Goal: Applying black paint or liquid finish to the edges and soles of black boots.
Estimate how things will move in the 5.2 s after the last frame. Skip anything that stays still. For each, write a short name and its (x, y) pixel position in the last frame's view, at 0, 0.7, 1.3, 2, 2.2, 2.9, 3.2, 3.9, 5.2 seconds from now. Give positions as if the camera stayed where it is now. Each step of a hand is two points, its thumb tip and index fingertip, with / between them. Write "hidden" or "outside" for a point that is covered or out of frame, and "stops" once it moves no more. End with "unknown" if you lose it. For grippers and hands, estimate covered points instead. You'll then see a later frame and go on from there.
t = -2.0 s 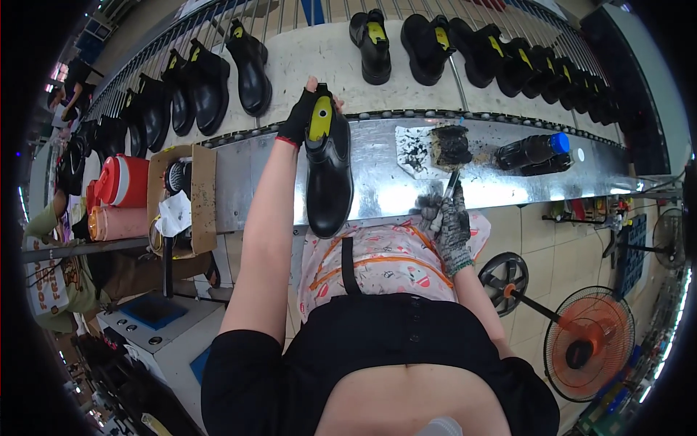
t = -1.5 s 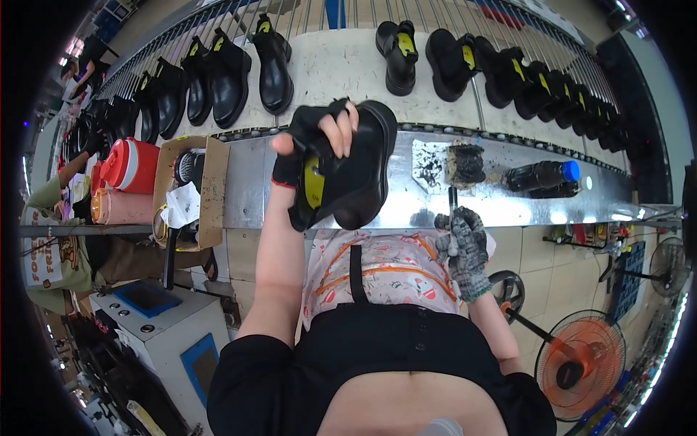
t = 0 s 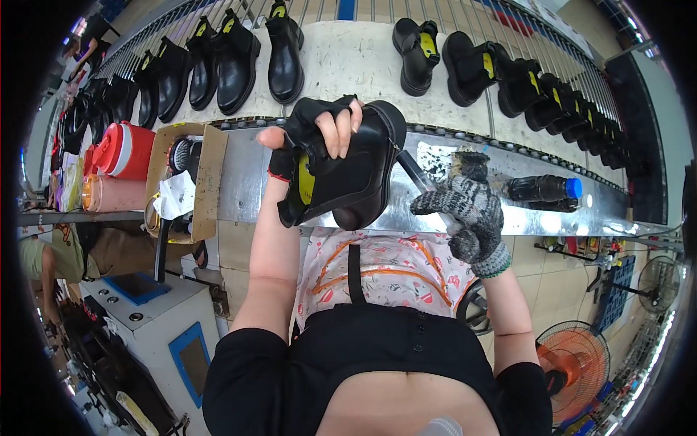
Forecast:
black ankle boot: (351, 171) (322, 145) (319, 144) (332, 146) (335, 153) (356, 182) (361, 185) (365, 188) (363, 165)
syringe paint applicator: (417, 177) (387, 187) (395, 203) (424, 197) (428, 191) (427, 186) (422, 191) (418, 219) (468, 210)
left hand: (247, 144)/(331, 155) (231, 92)/(282, 102) (232, 88)/(276, 93) (280, 95)/(267, 91) (289, 121)/(265, 115) (335, 198)/(295, 181) (340, 213)/(306, 191) (353, 241)/(343, 207) (337, 190)/(355, 181)
right hand: (428, 254)/(420, 201) (403, 199)/(391, 203) (411, 203)/(395, 211) (430, 198)/(428, 193) (432, 196)/(440, 187) (443, 181)/(426, 186) (430, 189)/(416, 192) (426, 214)/(415, 212) (464, 234)/(476, 208)

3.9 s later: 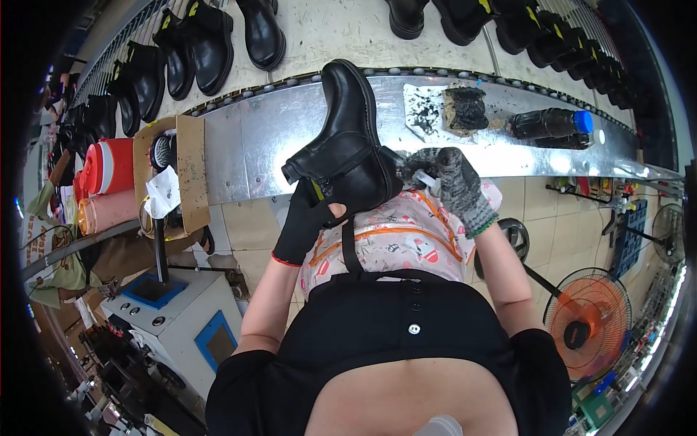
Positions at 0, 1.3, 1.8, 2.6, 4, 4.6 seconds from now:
black ankle boot: (348, 144) (338, 120) outside (355, 3) stops
black ankle boot: (262, 32) (262, 32) (262, 32) (267, 9) (295, 133) (289, 116)
syringe paint applicator: (412, 170) (467, 154) (464, 153) (466, 166) (456, 160) (463, 157)
left hand: (342, 204)/(329, 168) (313, 152)/(334, 138) (350, 1)/(346, 1) (294, 40)/(258, 34) (283, 56)/(312, 56) (250, 40)/(294, 79)
right hand: (419, 164)/(408, 163) (465, 182)/(476, 151) (461, 157)/(457, 150) (457, 172)/(458, 160) (461, 162)/(464, 147) (465, 162)/(465, 155)

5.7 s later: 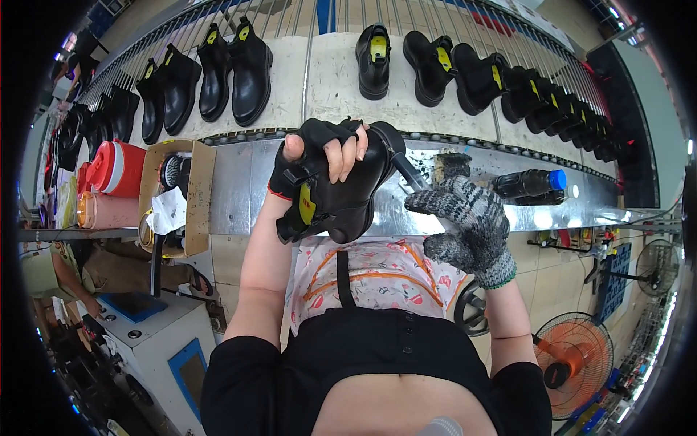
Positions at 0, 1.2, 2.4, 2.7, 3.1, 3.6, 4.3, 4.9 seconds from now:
black ankle boot: (346, 183) (308, 161) (312, 156) (317, 154) (319, 158) (323, 175) (353, 203) (365, 204)
syringe paint applicator: (414, 179) (358, 183) (381, 213) (391, 213) (407, 208) (414, 202) (405, 205) (419, 234)
left hand: (278, 137)/(322, 182) (228, 108)/(269, 136) (236, 89)/(273, 104) (260, 91)/(279, 98) (267, 101)/(263, 101) (275, 148)/(252, 152) (336, 236)/(322, 210) (362, 241)/(357, 219)
right hand: (414, 253)/(415, 198) (376, 214)/(357, 204) (395, 224)/(387, 225) (411, 208)/(391, 213) (415, 212)/(409, 207) (421, 206)/(417, 202) (417, 212)/(405, 212) (435, 252)/(428, 252)

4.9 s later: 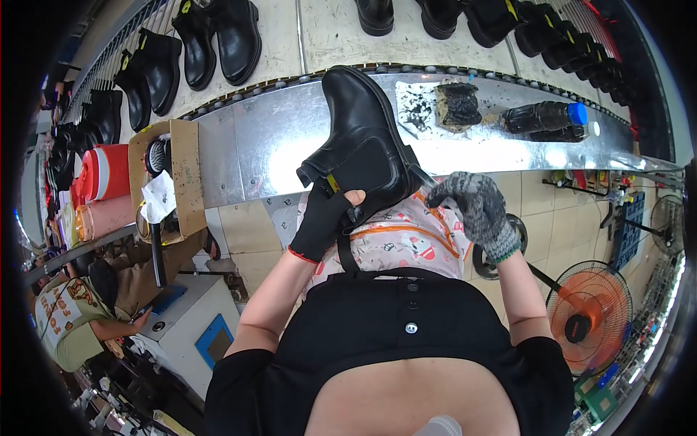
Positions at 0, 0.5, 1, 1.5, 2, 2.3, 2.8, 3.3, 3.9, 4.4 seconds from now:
black ankle boot: (359, 150) (367, 140) (353, 119) (324, 28) (322, 6) (324, 6) (324, 6) (324, 6) (321, 3) outside
syringe paint applicator: (426, 180) (445, 193) (445, 179) (453, 151) (453, 155) (457, 152) (457, 148) (457, 149) (452, 155) (453, 155)
left hand: (360, 193)/(354, 168) (352, 167)/(361, 158) (313, 140)/(346, 140) (307, 29)/(315, 30) outside/(311, 1) (331, 81)/(306, 61) (352, 118)/(340, 94) (323, 37)/(282, 34) (318, 11)/outside (338, 106)/(322, 81)
right hand: (445, 200)/(437, 199) (462, 242)/(450, 223) (450, 214)/(447, 196) (445, 161)/(454, 144) (443, 158)/(447, 150) (443, 156)/(446, 150) (443, 150)/(449, 144) (443, 151)/(448, 149) (438, 158)/(443, 151) (436, 162)/(445, 153)

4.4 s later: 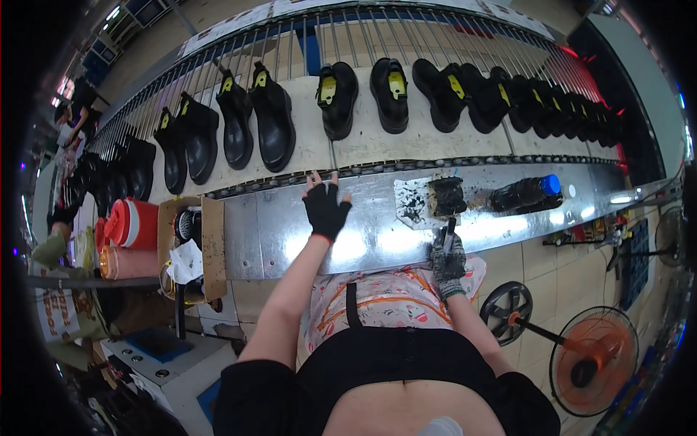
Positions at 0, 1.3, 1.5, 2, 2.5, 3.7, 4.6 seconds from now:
syringe paint applicator: (449, 235) (448, 235) (446, 235) (445, 234) (450, 232) (423, 214) (378, 232)
left hand: (347, 197)/(332, 174) (353, 212)/(341, 189) (351, 212)/(340, 188) (350, 210)/(340, 187) (355, 210)/(343, 187) (354, 210)/(342, 187) (369, 225)/(378, 226)
right hand: (433, 244)/(442, 234) (435, 243)/(438, 236) (435, 242)/(439, 234) (434, 243)/(436, 234) (435, 241)/(435, 236) (399, 221)/(397, 224) (387, 249)/(388, 227)

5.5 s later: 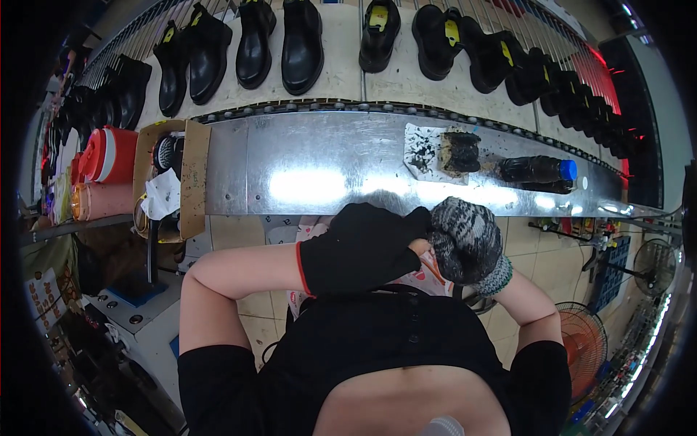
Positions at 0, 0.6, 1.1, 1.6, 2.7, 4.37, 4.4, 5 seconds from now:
syringe paint applicator: (427, 231) (413, 218) (382, 157) (380, 163) (369, 174) (366, 171) (367, 170) (356, 172)
left hand: (420, 253)/(418, 226) (405, 230)/(401, 213) (387, 168)/(387, 155) (371, 140)/(381, 127) (354, 143)/(353, 145) (346, 144)/(349, 141) (347, 144)/(350, 142) (349, 147)/(337, 152)
right hand: (429, 241)/(424, 223) (429, 220)/(421, 206) (453, 152)/(448, 137) (382, 185)/(372, 171) (366, 203)/(364, 185) (359, 190)/(371, 151) (360, 191)/(372, 151) (363, 200)/(368, 166)

